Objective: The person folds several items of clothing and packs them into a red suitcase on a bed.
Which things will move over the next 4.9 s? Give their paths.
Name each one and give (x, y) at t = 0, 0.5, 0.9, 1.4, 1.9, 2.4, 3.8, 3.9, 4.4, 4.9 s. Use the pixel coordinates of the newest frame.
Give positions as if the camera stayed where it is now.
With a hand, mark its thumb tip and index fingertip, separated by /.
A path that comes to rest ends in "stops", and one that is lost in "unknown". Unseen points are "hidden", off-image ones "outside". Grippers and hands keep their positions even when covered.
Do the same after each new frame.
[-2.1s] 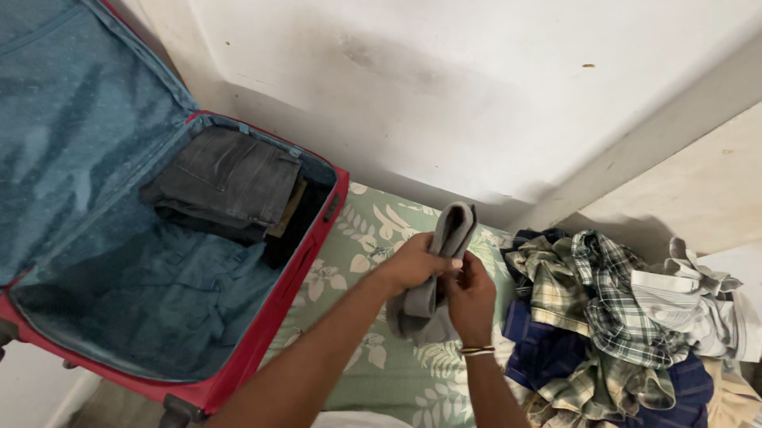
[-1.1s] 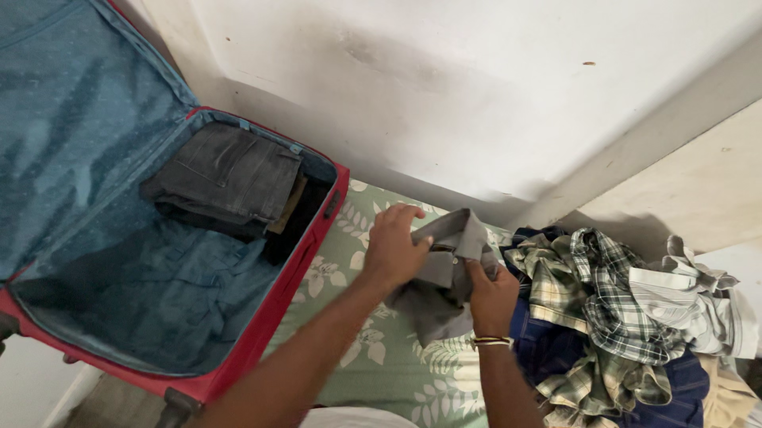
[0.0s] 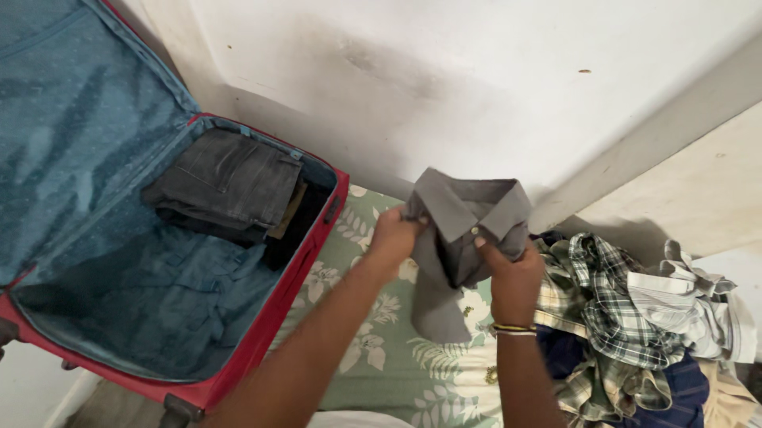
grey collared shirt: (458, 244) (446, 242) (449, 283) (442, 289) (438, 287) (434, 291) (440, 282) (439, 283) (438, 282) (440, 276)
left hand: (428, 218)/(431, 213) (434, 165)/(425, 140) (451, 251)/(450, 242) (438, 264)/(435, 255) (432, 269)/(429, 265) (433, 272)/(434, 260) (444, 284)/(435, 275) (441, 284)/(433, 277) (440, 286)/(430, 286) (436, 276)/(430, 274)
right hand: (480, 240)/(490, 235) (524, 225)/(534, 220) (472, 253)/(473, 245) (456, 272)/(458, 266) (464, 275)/(468, 272) (439, 283)/(445, 280) (455, 283)/(451, 286) (454, 284)/(448, 288) (449, 285)/(444, 288) (445, 289)/(438, 278)

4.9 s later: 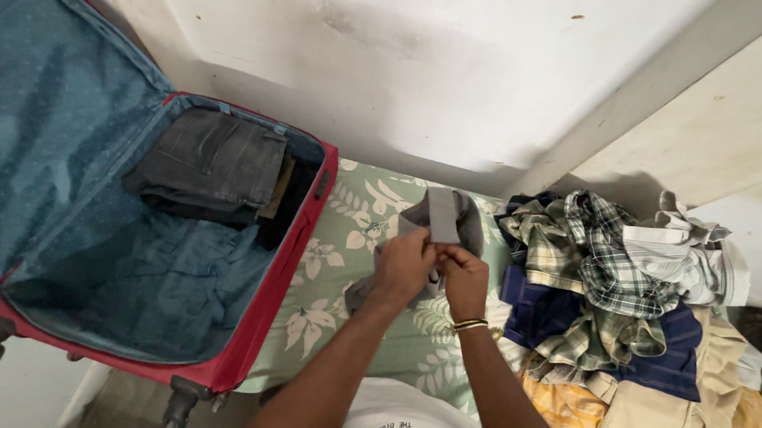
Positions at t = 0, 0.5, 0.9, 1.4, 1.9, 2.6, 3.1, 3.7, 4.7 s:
grey collared shirt: (436, 244) (430, 253) (425, 255) (420, 263) (420, 270) (422, 275) (418, 270) (413, 261) (419, 280)
left hand: (432, 244)/(425, 243) (420, 224)/(415, 219) (420, 225)/(415, 224) (427, 252)/(422, 246) (422, 253)/(421, 252) (426, 254)/(415, 256) (418, 253)/(413, 247) (404, 234)/(402, 232) (426, 272)/(418, 273)
right hand: (442, 257)/(435, 246) (436, 263)/(437, 246) (422, 267)/(428, 262) (430, 255)/(438, 269) (424, 259)/(430, 261) (433, 260)/(435, 267) (426, 256)/(430, 259) (447, 269)/(461, 246) (441, 243)/(437, 261)

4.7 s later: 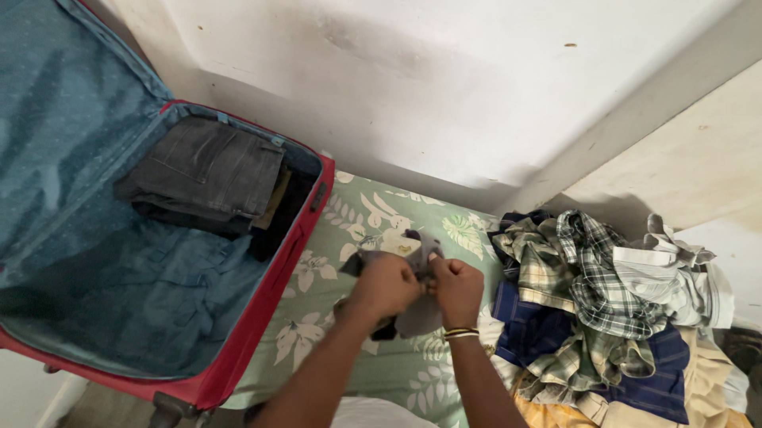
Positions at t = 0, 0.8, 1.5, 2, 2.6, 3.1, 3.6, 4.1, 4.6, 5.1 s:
left hand: (420, 283)/(412, 284) (417, 258)/(415, 254) (427, 263)/(421, 271) (421, 265)/(420, 273) (424, 259)/(416, 261) (418, 253)/(412, 252) (396, 226)/(393, 228) (400, 224)/(400, 226) (418, 260)/(411, 259) (417, 251)/(418, 258)
right hand: (435, 256)/(431, 273) (446, 246)/(447, 268) (449, 252)/(455, 247) (444, 258)/(442, 258) (429, 264)/(435, 278) (429, 257)/(437, 271) (452, 271)/(447, 260) (413, 277)/(421, 278) (431, 259)/(428, 259) (425, 255)/(435, 270)

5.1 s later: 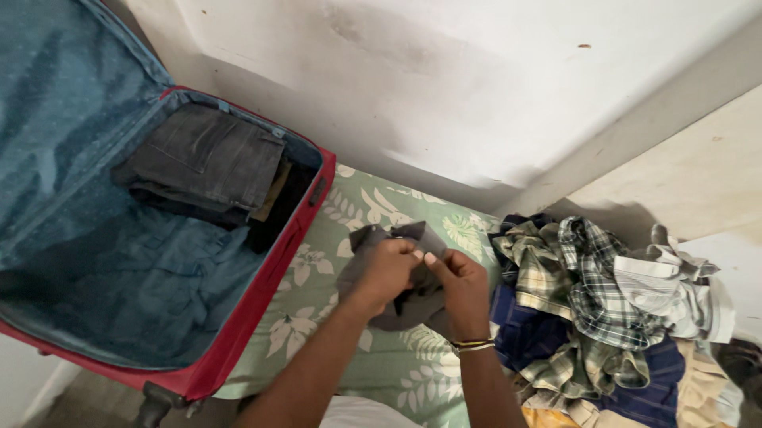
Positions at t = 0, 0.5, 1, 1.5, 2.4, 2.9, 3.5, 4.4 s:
grey collared shirt: (411, 285) (412, 298) (407, 305) (394, 282) (401, 300) (405, 298) (406, 292) (398, 304)
left hand: (422, 255)/(423, 262) (429, 263)/(423, 264) (424, 266)/(416, 264) (409, 234)/(402, 234) (412, 267)/(407, 269) (413, 264)/(412, 271) (413, 260)/(409, 258) (417, 260)/(413, 267)
right hand: (431, 260)/(440, 276) (435, 262)/(437, 272) (428, 266)/(438, 283) (397, 282)/(408, 270) (419, 272)/(425, 288) (424, 264)/(433, 284) (423, 262)/(428, 277) (413, 277)/(426, 294)

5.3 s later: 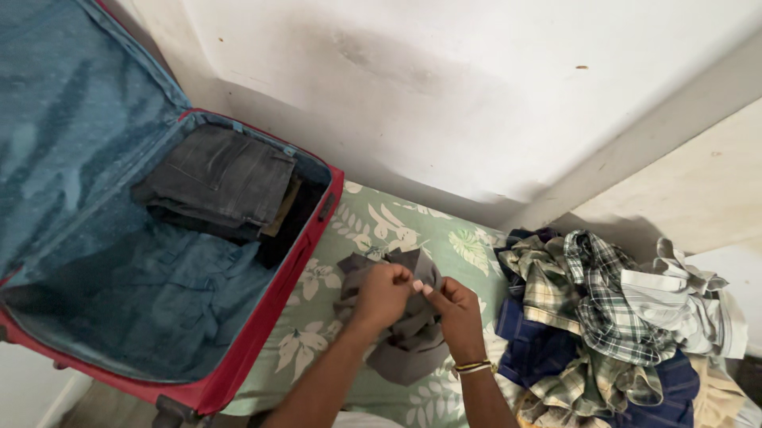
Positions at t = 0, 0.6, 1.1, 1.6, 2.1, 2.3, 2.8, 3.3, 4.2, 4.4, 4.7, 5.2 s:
grey collared shirt: (405, 319) (404, 320) (403, 319) (401, 318) (402, 322) (403, 321) (404, 323) (406, 322) (415, 316) (414, 317) (411, 331) (406, 334)
left hand: (419, 284)/(408, 289) (415, 277)/(409, 277) (413, 260)/(408, 255) (412, 264)/(408, 272) (414, 284)/(412, 289) (414, 284)/(415, 289) (413, 276)/(407, 274) (423, 283)/(408, 284) (400, 270)/(411, 306) (384, 259)/(400, 304) (414, 288)/(413, 298) (422, 270)/(416, 281)
right hand: (425, 287)/(433, 303) (421, 284)/(419, 294) (437, 276)/(439, 270) (419, 286)/(437, 305) (420, 289)/(424, 297) (422, 288)/(423, 295) (423, 283)/(426, 299) (424, 285)/(423, 299) (478, 280)/(466, 271) (485, 278)/(470, 269) (477, 307)/(485, 324) (452, 306)/(458, 307)

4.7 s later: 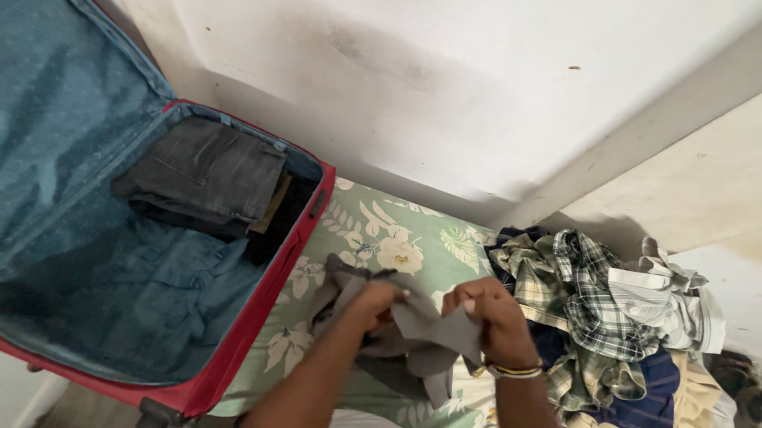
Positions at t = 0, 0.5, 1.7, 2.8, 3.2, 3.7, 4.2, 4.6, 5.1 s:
grey collared shirt: (402, 331) (397, 334) (416, 316) (427, 297) (432, 274) (403, 311) (419, 300) (427, 278) (418, 285)
left hand: (405, 288)/(404, 297) (414, 270)/(408, 280) (405, 282)/(398, 270) (388, 258)/(396, 241) (392, 195)/(390, 185) (426, 260)/(436, 248) (391, 251)/(397, 239) (340, 243)/(340, 234) (348, 236)/(343, 243)
right hand: (471, 307)/(477, 323) (444, 305)/(450, 306) (516, 275)/(509, 267) (514, 231)/(513, 216) (535, 235)/(545, 229) (438, 246)/(430, 268) (444, 255)/(446, 265) (528, 234)/(519, 244) (496, 243)/(494, 255)

